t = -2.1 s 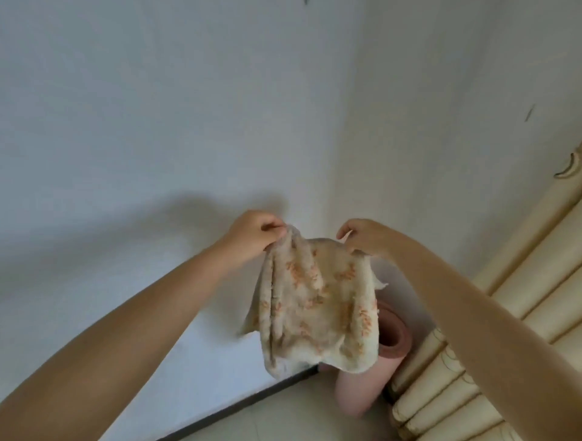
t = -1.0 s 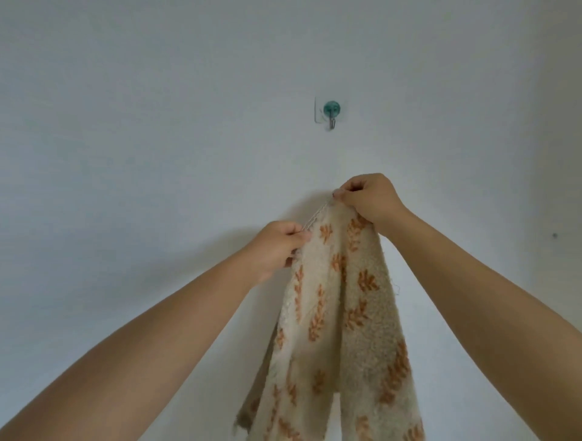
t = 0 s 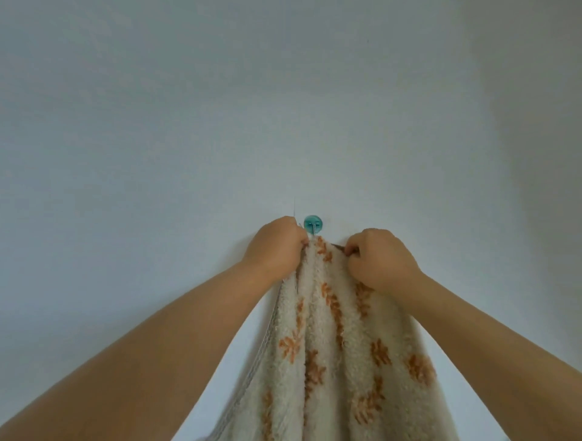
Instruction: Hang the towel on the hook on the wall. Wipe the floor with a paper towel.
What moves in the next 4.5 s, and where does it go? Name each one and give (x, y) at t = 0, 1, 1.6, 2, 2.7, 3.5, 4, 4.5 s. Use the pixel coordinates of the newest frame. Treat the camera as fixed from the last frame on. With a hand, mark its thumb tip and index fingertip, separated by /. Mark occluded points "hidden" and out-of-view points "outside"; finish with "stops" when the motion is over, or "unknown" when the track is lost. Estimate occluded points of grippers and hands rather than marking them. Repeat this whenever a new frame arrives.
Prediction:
cream towel with orange leaf pattern: (336, 373) outside hidden hidden hidden hidden hidden hidden
left hand: (294, 235)/(303, 250) outside unknown
right hand: (355, 252)/(343, 253) outside unknown

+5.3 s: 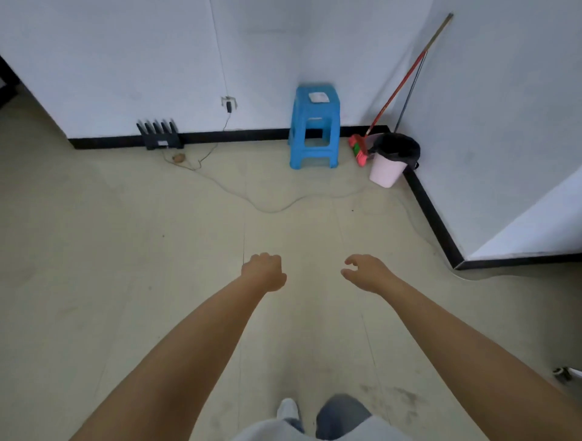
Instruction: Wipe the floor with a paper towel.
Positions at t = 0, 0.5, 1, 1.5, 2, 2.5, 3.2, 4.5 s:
folded white paper towel: (318, 97) (318, 97) (318, 97) (318, 97) (318, 97) (318, 103) (329, 86) (376, 213)
left hand: (281, 271)/(275, 261) (292, 143)/(287, 143) (282, 85)/(279, 88) (299, 74)/(298, 79) (308, 89)/(307, 94) (313, 104)/(309, 106) (322, 82)/(323, 86) (392, 206)/(390, 210)
right hand: (343, 270)/(347, 262) (338, 133)/(341, 135) (319, 81)/(321, 85) (327, 76)/(328, 81) (325, 96)/(327, 100) (325, 104)/(328, 107) (335, 86)/(336, 89) (358, 219)/(359, 225)

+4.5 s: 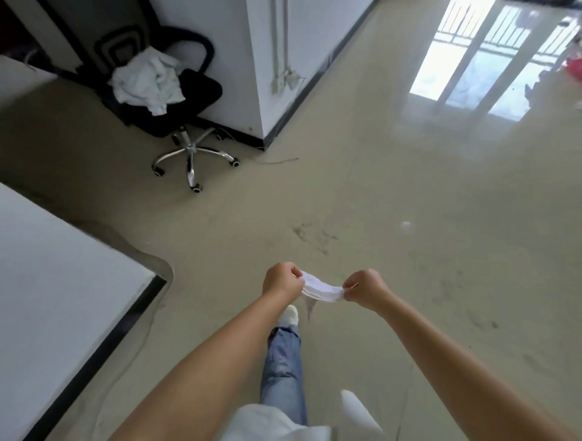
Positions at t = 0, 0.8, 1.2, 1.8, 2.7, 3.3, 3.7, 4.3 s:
folded white paper towel: (321, 288) (387, 87) (397, 57) (406, 9) (381, 31) (337, 84) (337, 107) (321, 110)
left hand: (299, 281)/(302, 282) (380, 78)/(384, 69) (386, 46)/(387, 49) (397, 7)/(396, 9) (376, 31)/(375, 35) (336, 83)/(334, 90) (340, 110)/(341, 113) (323, 113)/(323, 116)
right hand: (349, 295)/(344, 293) (388, 103)/(394, 102) (407, 60)/(409, 64) (414, 7)/(413, 14) (383, 26)/(381, 30) (343, 82)/(342, 83) (342, 106)/(342, 108) (325, 108)/(321, 110)

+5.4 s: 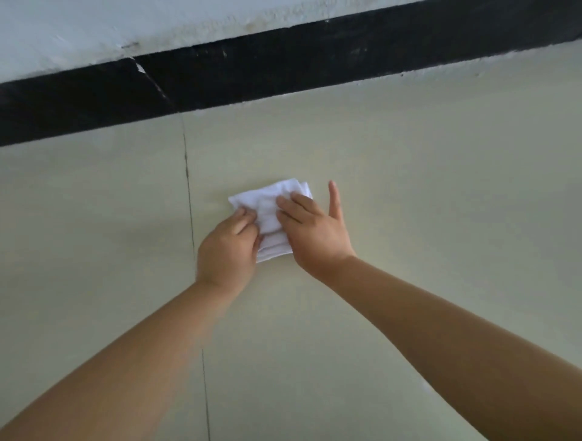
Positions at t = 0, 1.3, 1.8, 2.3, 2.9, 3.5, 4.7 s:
folded white paper towel: (271, 218) (410, 340) (400, 216) (356, 357) (356, 296) (417, 435) (506, 363)
left hand: (256, 241)/(253, 250) (383, 333)/(371, 344) (380, 213)/(377, 211) (328, 355)/(317, 371) (320, 302)/(318, 297) (388, 436)/(372, 437) (437, 387)/(440, 374)
right hand: (298, 230)/(293, 233) (445, 353)/(429, 347) (418, 224)/(401, 201) (400, 375)/(380, 357) (383, 312)/(370, 296) outside (548, 360)/(512, 337)

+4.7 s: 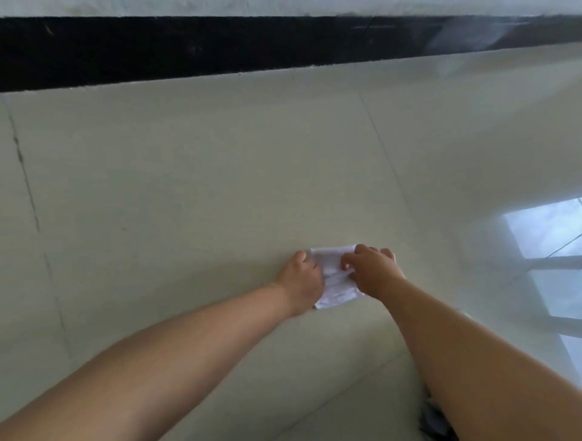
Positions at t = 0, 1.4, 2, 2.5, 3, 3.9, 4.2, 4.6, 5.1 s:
folded white paper towel: (335, 275) (219, 162) (373, 164) (296, 211) (414, 251) (420, 282) (432, 279) (449, 190) (440, 206)
left hand: (296, 307)/(296, 296) (195, 193)/(193, 193) (356, 185)/(350, 199) (280, 235)/(267, 242) (396, 275)/(395, 290) (403, 305)/(397, 295) (415, 293)/(408, 306) (438, 192)/(431, 184) (426, 214)/(417, 220)
right hand: (356, 266)/(339, 259) (251, 163)/(234, 158) (392, 169)/(381, 168) (327, 226)/(322, 220) (436, 257)/(427, 254) (479, 311)/(461, 300) (470, 302)/(458, 292) (467, 189)/(455, 184) (459, 216)/(451, 212)

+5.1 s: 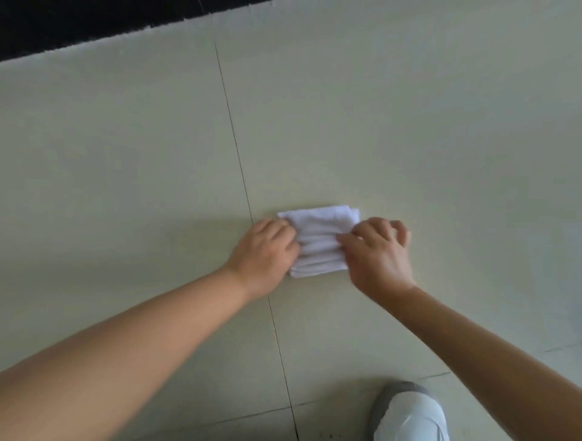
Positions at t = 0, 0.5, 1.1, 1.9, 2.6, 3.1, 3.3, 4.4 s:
folded white paper towel: (320, 240) (301, 106) (396, 201) (231, 239) (404, 220) (313, 297) (346, 325) (417, 315)
left hand: (279, 253)/(271, 258) (261, 124)/(260, 117) (355, 222)/(347, 238) (202, 272)/(201, 277) (377, 242)/(363, 254) (278, 299)/(273, 309) (310, 331)/(304, 341) (385, 330)/(375, 339)
right hand: (357, 258)/(346, 250) (331, 103)/(323, 96) (421, 206)/(415, 208) (276, 249)/(259, 239) (434, 220)/(428, 220) (357, 331)/(349, 323) (398, 361)/(381, 351) (478, 353)/(457, 341)

